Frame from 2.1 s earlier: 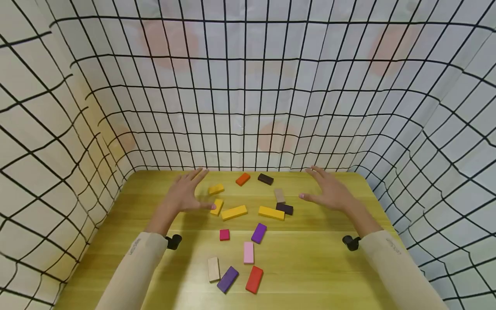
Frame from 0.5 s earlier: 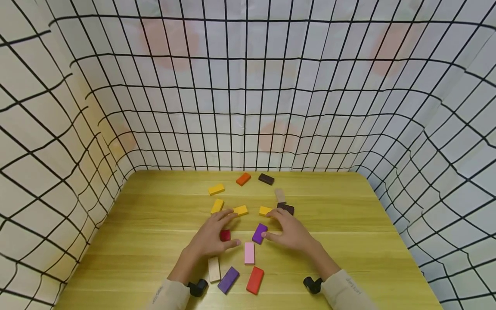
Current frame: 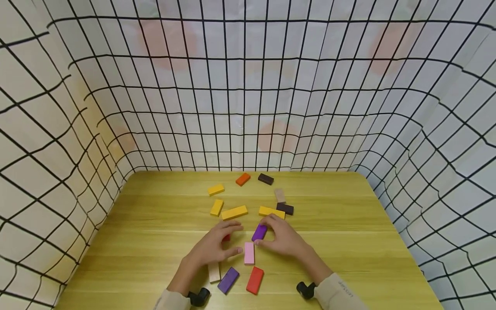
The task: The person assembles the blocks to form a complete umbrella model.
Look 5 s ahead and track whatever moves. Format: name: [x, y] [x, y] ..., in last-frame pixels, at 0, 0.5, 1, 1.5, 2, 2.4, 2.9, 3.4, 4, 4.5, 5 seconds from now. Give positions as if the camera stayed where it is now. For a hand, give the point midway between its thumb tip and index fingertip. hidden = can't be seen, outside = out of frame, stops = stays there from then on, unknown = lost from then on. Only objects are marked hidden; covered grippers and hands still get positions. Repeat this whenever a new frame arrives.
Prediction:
bright purple block: [260, 232] [260, 231] [259, 229] [257, 225] [254, 223] stops
pink block: [249, 252] [249, 252] [249, 252] [249, 252] [250, 253] [250, 253] [250, 253] [250, 253] [250, 252] [254, 247] [252, 242]
left hand: [247, 238] [251, 242] [253, 245] [253, 250] [254, 251] [254, 252] [254, 253] [254, 254] [254, 251] [257, 247] [256, 243]
right hand: [260, 233] [261, 232] [261, 230] [259, 225] [256, 223] stops

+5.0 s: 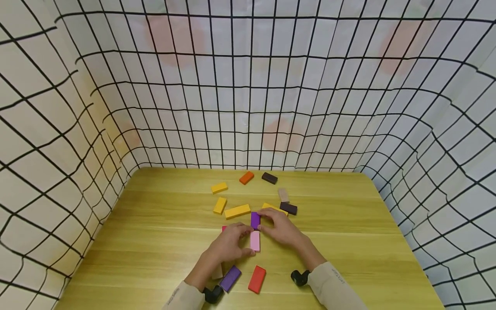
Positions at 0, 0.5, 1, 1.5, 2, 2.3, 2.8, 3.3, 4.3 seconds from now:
left hand: [258, 242] [257, 239] [257, 239] [259, 230] stops
right hand: [260, 219] [261, 220] [260, 221] [260, 220] [261, 220] [261, 219] [264, 221] [270, 231] [261, 273]

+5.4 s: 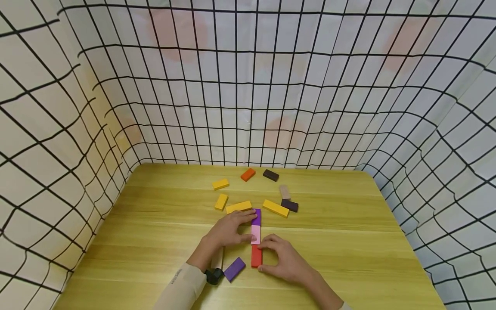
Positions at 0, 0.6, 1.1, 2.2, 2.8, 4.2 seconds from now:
right hand: [260, 257] [259, 255] [260, 252] [274, 228] [277, 213] [267, 206]

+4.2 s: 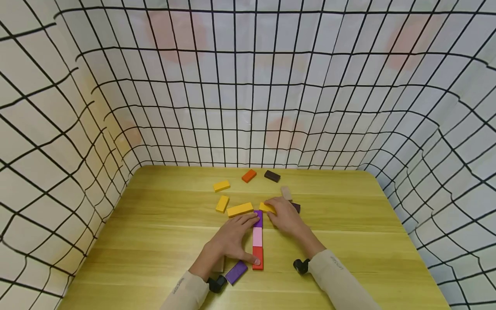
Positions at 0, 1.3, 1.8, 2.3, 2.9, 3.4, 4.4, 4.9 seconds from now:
right hand: [269, 207] [266, 207] [265, 209] [263, 225] [262, 229] stops

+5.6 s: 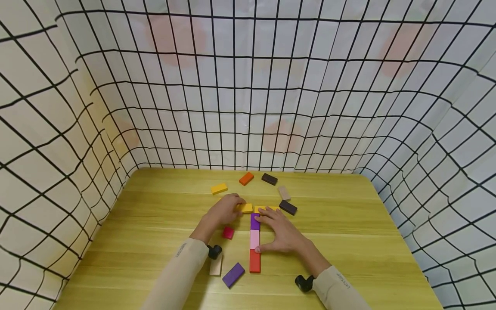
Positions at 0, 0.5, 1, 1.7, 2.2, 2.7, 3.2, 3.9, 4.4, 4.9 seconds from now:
left hand: [248, 208] [250, 208] [251, 209] [253, 211] [258, 227] unknown

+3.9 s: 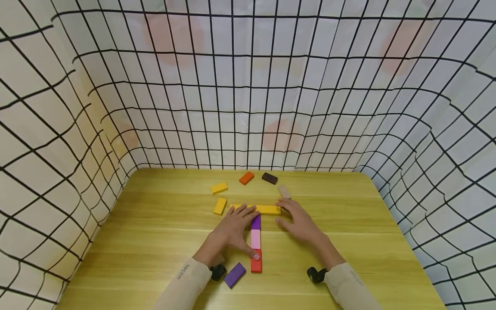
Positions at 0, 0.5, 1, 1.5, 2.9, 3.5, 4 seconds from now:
right hand: [279, 211] [291, 208] [288, 213] [287, 211] [286, 204] stops

